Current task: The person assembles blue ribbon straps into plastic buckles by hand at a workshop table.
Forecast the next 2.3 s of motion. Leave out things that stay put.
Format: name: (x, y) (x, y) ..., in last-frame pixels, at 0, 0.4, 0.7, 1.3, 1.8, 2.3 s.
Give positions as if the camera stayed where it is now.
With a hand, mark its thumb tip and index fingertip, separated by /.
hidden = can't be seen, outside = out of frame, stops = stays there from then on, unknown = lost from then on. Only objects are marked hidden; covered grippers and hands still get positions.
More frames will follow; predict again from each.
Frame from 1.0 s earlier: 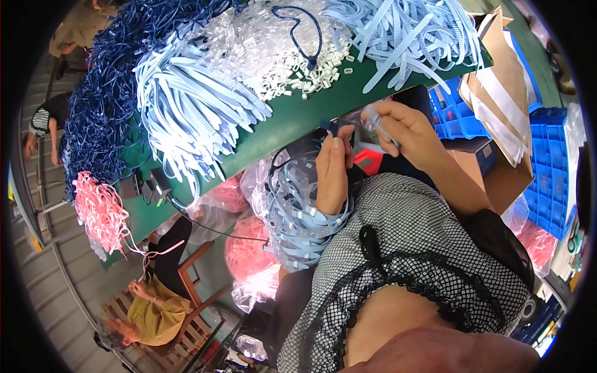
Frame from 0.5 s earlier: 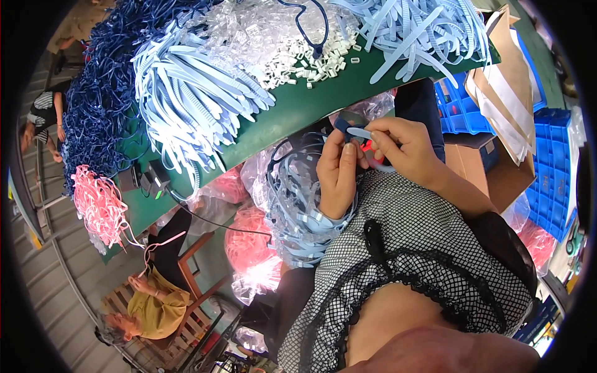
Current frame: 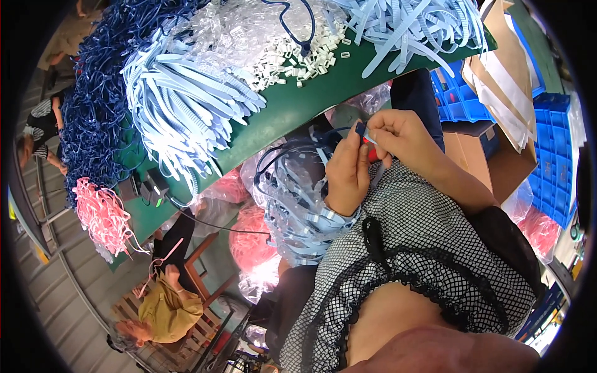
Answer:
light blue ribbon strap: (372, 142) (380, 154) (384, 172) (369, 127) (396, 103) (370, 106)
navy cord loop with plastic buckle: (360, 131) (366, 136) (385, 161) (368, 140) (370, 147) (369, 136)
left hand: (361, 148)/(357, 121) (367, 150)/(362, 126) (378, 172)/(381, 161) (362, 152)/(368, 138) (359, 159)/(368, 150) (357, 147)/(367, 140)
right hand: (371, 133)/(368, 137) (380, 140)/(375, 141) (391, 147)/(385, 150) (381, 99)/(374, 96) (424, 34)/(411, 42) (349, 81)/(351, 75)

